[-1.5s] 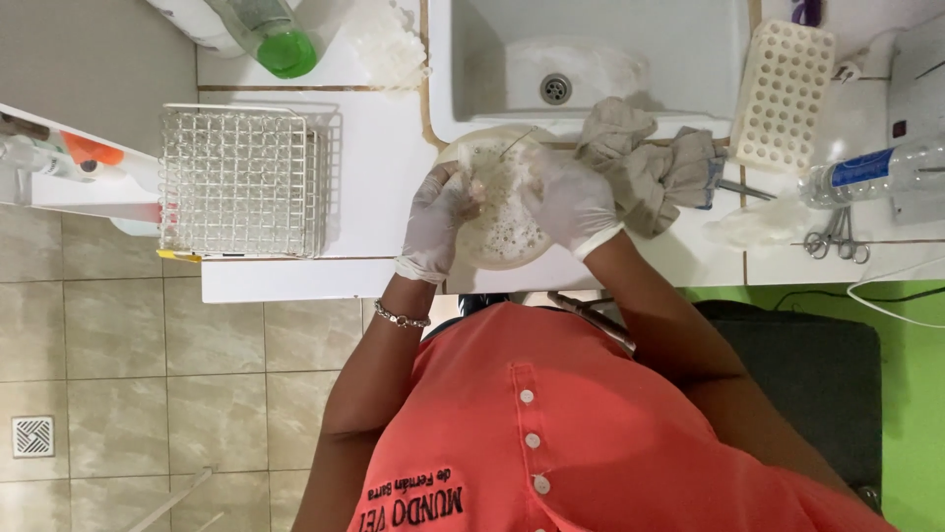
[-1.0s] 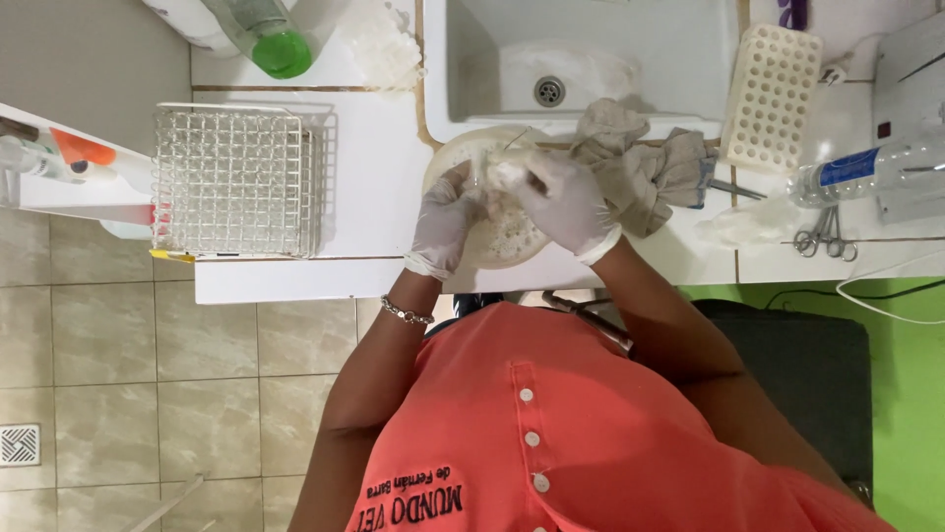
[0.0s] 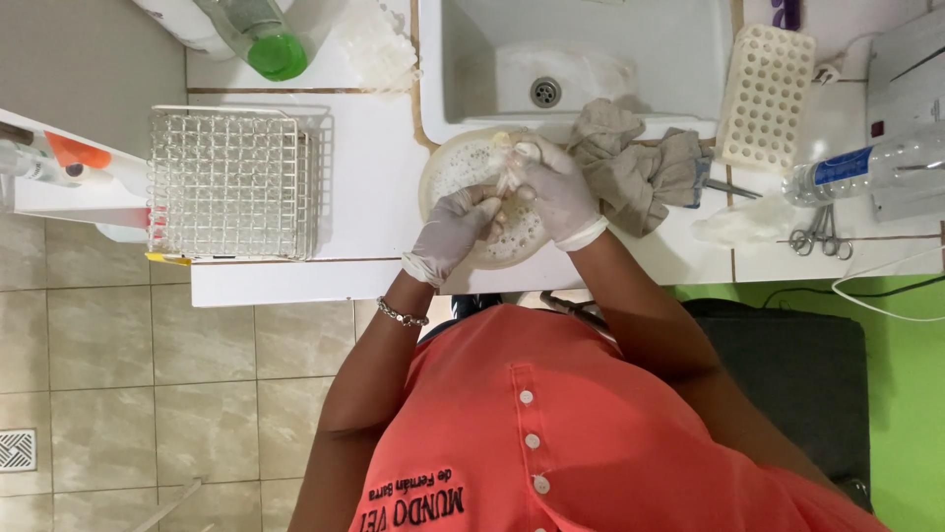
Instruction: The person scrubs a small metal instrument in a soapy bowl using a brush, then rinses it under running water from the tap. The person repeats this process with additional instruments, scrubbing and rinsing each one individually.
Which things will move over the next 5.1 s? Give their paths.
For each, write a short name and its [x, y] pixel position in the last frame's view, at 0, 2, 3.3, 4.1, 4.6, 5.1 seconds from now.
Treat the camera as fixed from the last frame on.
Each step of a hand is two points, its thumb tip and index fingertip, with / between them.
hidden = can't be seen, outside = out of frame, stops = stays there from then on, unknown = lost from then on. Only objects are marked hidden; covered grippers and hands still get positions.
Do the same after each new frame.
thin wire tube brush: [504, 146] [504, 146] [545, 166] [530, 181] [524, 171] [508, 177]
small clear test tube: [505, 180] [401, 82] hidden hidden hidden hidden
left hand: [498, 200]/[507, 196] [414, 99]/[411, 97] [483, 188]/[481, 168] [479, 182]/[471, 163] [466, 186]/[457, 167] [468, 183]/[464, 170]
right hand: [513, 159]/[506, 145] [516, 182]/[527, 164] [580, 166]/[580, 159] [572, 174]/[575, 176] [572, 154]/[572, 155] [534, 169]/[539, 169]

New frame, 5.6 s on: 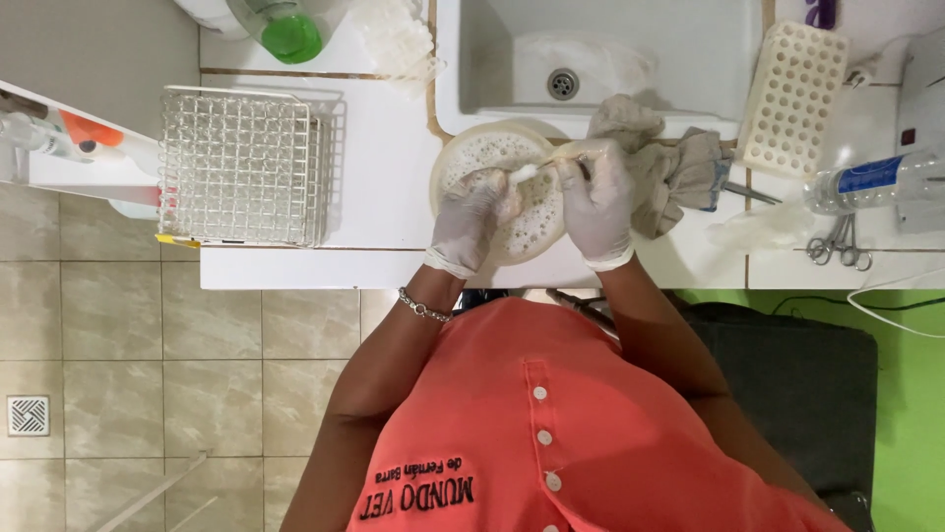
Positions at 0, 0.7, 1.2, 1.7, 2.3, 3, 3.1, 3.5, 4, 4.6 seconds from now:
thin wire tube brush: [533, 168] [559, 179] [540, 179] [538, 178] [556, 146] [521, 139] stops
small clear test tube: [499, 182] [509, 208] [509, 199] [507, 196] [493, 188] [504, 185] [505, 186] [513, 191] [524, 183] [517, 184]
left hand: [504, 181]/[493, 174] [519, 218]/[537, 194] [523, 209]/[535, 191] [518, 205]/[521, 192] [494, 200]/[499, 179] [514, 196]/[514, 187] [517, 200]/[517, 186] [513, 204]/[517, 190] [517, 199]/[515, 179] [523, 194]/[518, 176]
right hand: [561, 149]/[563, 152] [604, 140]/[602, 145] [561, 158]/[569, 158] [556, 160]/[560, 158] [614, 120]/[614, 115] [515, 192]/[510, 179] [520, 192]/[514, 179] [539, 196]/[528, 183] [553, 183]/[544, 170] [534, 183]/[527, 171]

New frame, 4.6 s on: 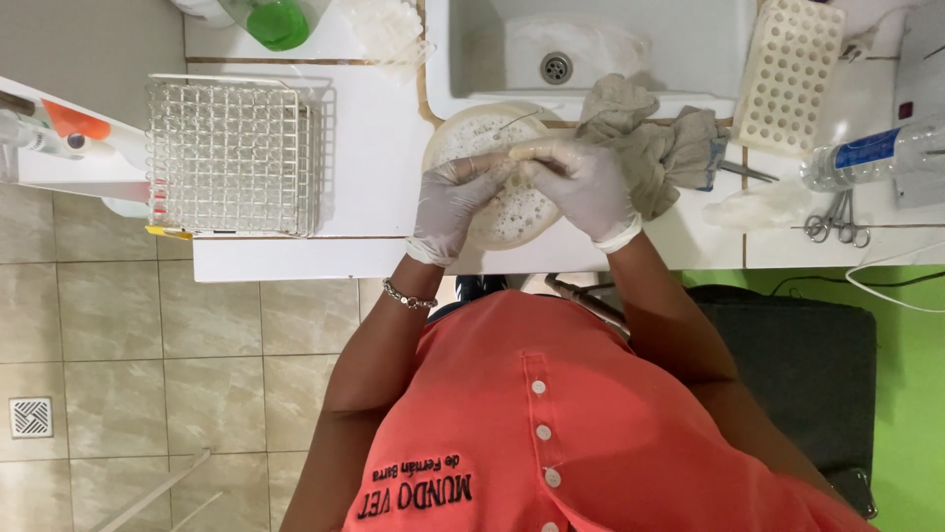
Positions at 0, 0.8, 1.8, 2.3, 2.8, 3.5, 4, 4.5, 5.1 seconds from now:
thin wire tube brush: [514, 121] [514, 121] [514, 121] [514, 121] [538, 122] [529, 139] [531, 145] [510, 149] [540, 131]
small clear test tube: [508, 166] [504, 158] [393, 54] hidden hidden hidden hidden hidden hidden
small clear test tube: hidden hidden hidden hidden hidden [476, 142] [464, 145] [479, 158] [483, 159]
left hand: [514, 176]/[509, 158] [503, 170]/[501, 156] [398, 66]/[397, 52] [472, 178]/[474, 170] [482, 155]/[474, 169] [482, 161]/[486, 118] [465, 133]/[462, 113] [473, 148]/[478, 132] [496, 164]/[495, 150]
right hand: [525, 164]/[517, 152] [527, 156]/[516, 146] [516, 167]/[514, 157] [530, 121]/[532, 97] [559, 128]/[559, 117] [537, 142]/[533, 135] [584, 132]/[573, 135] [526, 144]/[522, 145] [583, 100]/[575, 102]

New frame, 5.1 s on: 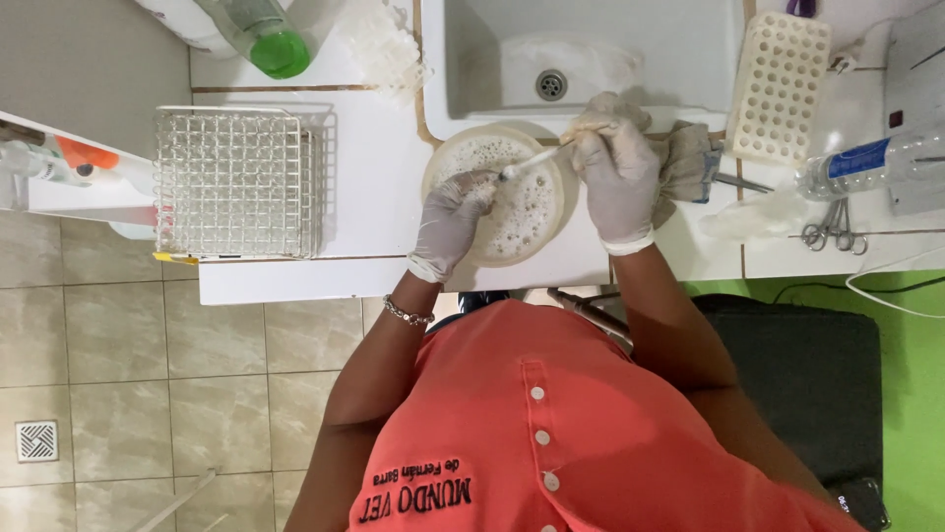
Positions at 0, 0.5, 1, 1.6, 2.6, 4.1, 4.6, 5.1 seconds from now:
thin wire tube brush: [539, 158] [553, 147] [537, 181] stops
clear water bottle with blue cap: [871, 167] [871, 167] [871, 167] [871, 167] [871, 167] hidden [711, 84] [676, 96]
small clear test tube: [484, 183] [479, 181] [481, 184] [498, 186] [490, 186] [495, 136] [529, 122] [524, 137]
left hand: [497, 187]/[496, 173] [478, 188]/[483, 172] [481, 196]/[487, 183] [502, 189]/[497, 177] [500, 193]/[502, 184] [494, 161]/[493, 150] [521, 153]/[523, 122] [522, 150]/[524, 121]
right hand: [579, 128]/[572, 129] [603, 124]/[597, 120] [523, 184]/[537, 142] [506, 184]/[501, 165] [497, 188]/[496, 176] unknown

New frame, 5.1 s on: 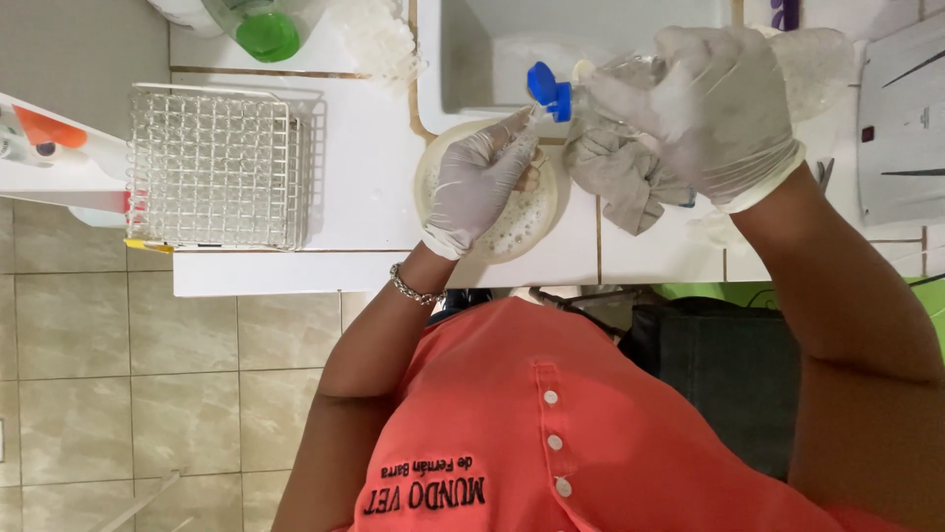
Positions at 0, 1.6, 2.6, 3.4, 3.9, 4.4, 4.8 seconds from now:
clear water bottle with blue cap: [694, 86] hidden [860, 112] stops
small clear test tube: [530, 126] [499, 131] [532, 142] [546, 145] [558, 140] [555, 145] [554, 148]
left hand: [529, 138]/[530, 110] [489, 156]/[510, 125] [522, 151]/[537, 144] [528, 163]/[541, 149] [526, 166]/[542, 147] stops

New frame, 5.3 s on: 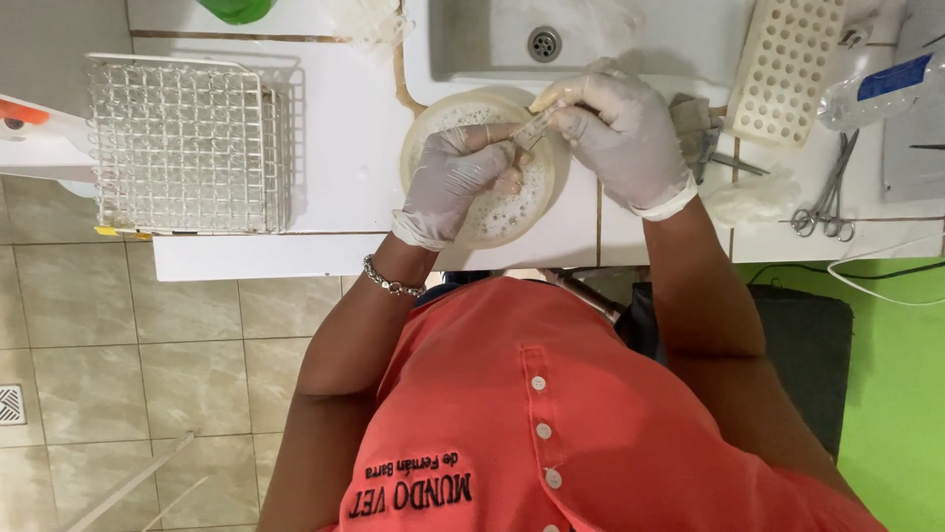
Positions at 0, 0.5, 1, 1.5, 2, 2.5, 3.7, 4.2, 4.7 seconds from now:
small clear test tube: [534, 127] [537, 125] [527, 127] [497, 139] [496, 137] [502, 132] [502, 138] [502, 146] [466, 51]
left hand: [512, 152]/[526, 128] [510, 161]/[531, 127] [496, 161]/[506, 116] [493, 142]/[505, 153] [484, 153]/[505, 125] [487, 149]/[506, 121] [485, 156]/[506, 140] [491, 157]/[516, 141] [453, 180]/[463, 164]
right hand: [552, 108]/[538, 106] [560, 105]/[549, 94] [564, 119]/[555, 108] [525, 135]/[523, 106] [519, 132]/[507, 109] [512, 133]/[505, 104] [519, 132]/[507, 108] [501, 151]/[506, 129] [500, 39]/[493, 23]

